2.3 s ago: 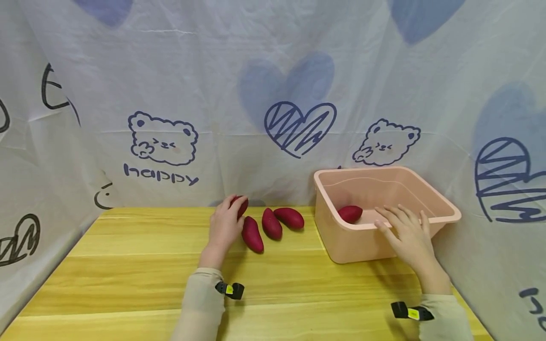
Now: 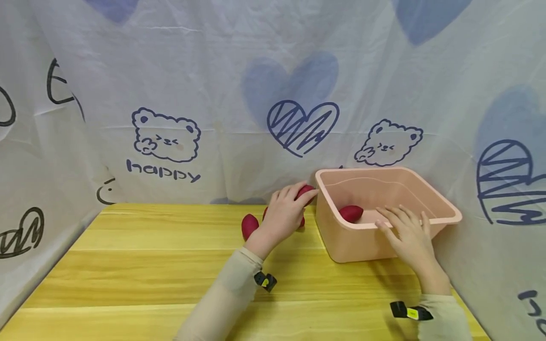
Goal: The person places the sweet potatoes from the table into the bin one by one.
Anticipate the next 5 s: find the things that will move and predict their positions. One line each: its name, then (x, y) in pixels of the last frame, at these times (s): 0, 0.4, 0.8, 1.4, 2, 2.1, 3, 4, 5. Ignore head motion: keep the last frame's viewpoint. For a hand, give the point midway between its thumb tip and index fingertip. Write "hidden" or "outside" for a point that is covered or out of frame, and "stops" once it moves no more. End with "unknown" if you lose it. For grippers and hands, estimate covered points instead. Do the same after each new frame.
purple-red sweet potato: (303, 195) (311, 190) (318, 186) (328, 179) (342, 173) (345, 173) (359, 175) (361, 184) (363, 186)
left hand: (307, 198) (316, 193) (321, 189) (329, 182) (343, 177) (345, 176) (360, 180) (361, 187) (363, 189)

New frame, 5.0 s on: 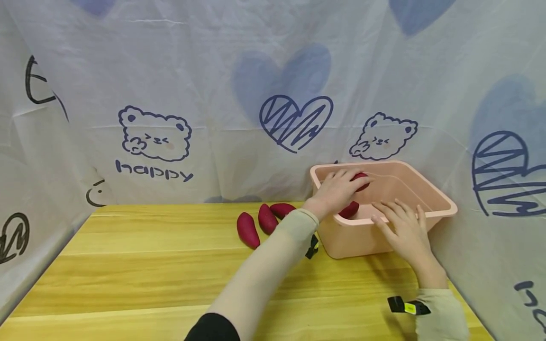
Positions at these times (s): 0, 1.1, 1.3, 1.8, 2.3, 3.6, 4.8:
purple-red sweet potato: (358, 182) (371, 215) stops
left hand: (358, 184) (350, 180) (345, 181) (320, 191) (299, 200) (260, 212) (254, 215)

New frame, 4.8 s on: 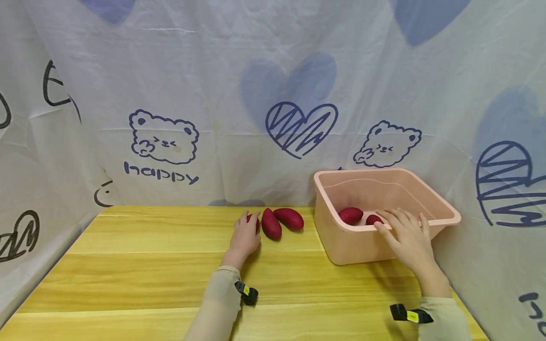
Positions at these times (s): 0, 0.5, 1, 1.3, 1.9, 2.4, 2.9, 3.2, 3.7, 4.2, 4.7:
purple-red sweet potato: (252, 228) (254, 221) (261, 213) (268, 209) (289, 210) (297, 202) (312, 192) (321, 186) (333, 179) (338, 174) (349, 173)
left hand: (258, 219) (262, 212) (268, 207) (274, 205) (294, 208) (302, 201) (315, 193) (323, 188) (334, 182) (339, 176) (351, 179)

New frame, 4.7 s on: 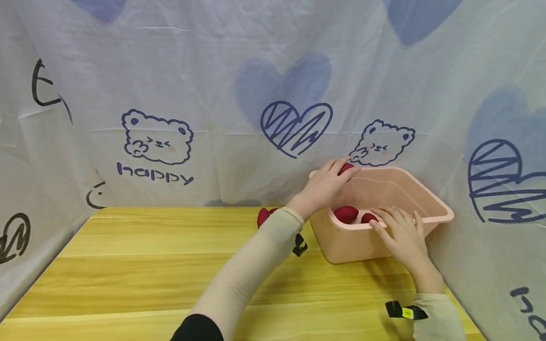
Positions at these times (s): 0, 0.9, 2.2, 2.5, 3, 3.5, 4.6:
purple-red sweet potato: (344, 172) (352, 178) hidden (355, 186) (355, 186) (345, 215) (345, 215)

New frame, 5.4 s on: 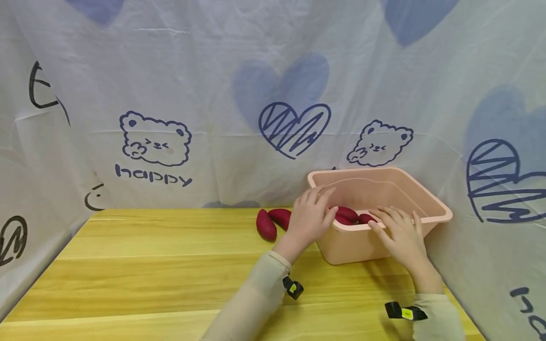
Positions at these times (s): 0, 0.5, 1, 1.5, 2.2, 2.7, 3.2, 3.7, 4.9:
purple-red sweet potato: (265, 225) (265, 225) (265, 225) (265, 225) (267, 222) (268, 221) (268, 221) (269, 216) (275, 204)
left hand: (330, 196) (305, 198) (282, 206) (272, 211) (269, 215) (268, 216) (268, 215) (269, 212) (276, 202)

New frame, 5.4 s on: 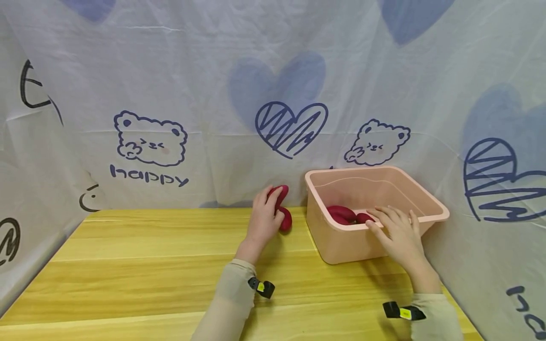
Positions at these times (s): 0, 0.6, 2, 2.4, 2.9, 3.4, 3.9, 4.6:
purple-red sweet potato: (278, 197) (284, 193) (314, 177) (328, 173) (342, 174) (352, 180) (351, 186) (352, 187)
left hand: (278, 197) (284, 194) (314, 182) (327, 179) (341, 181) (351, 185) (352, 190) (351, 194)

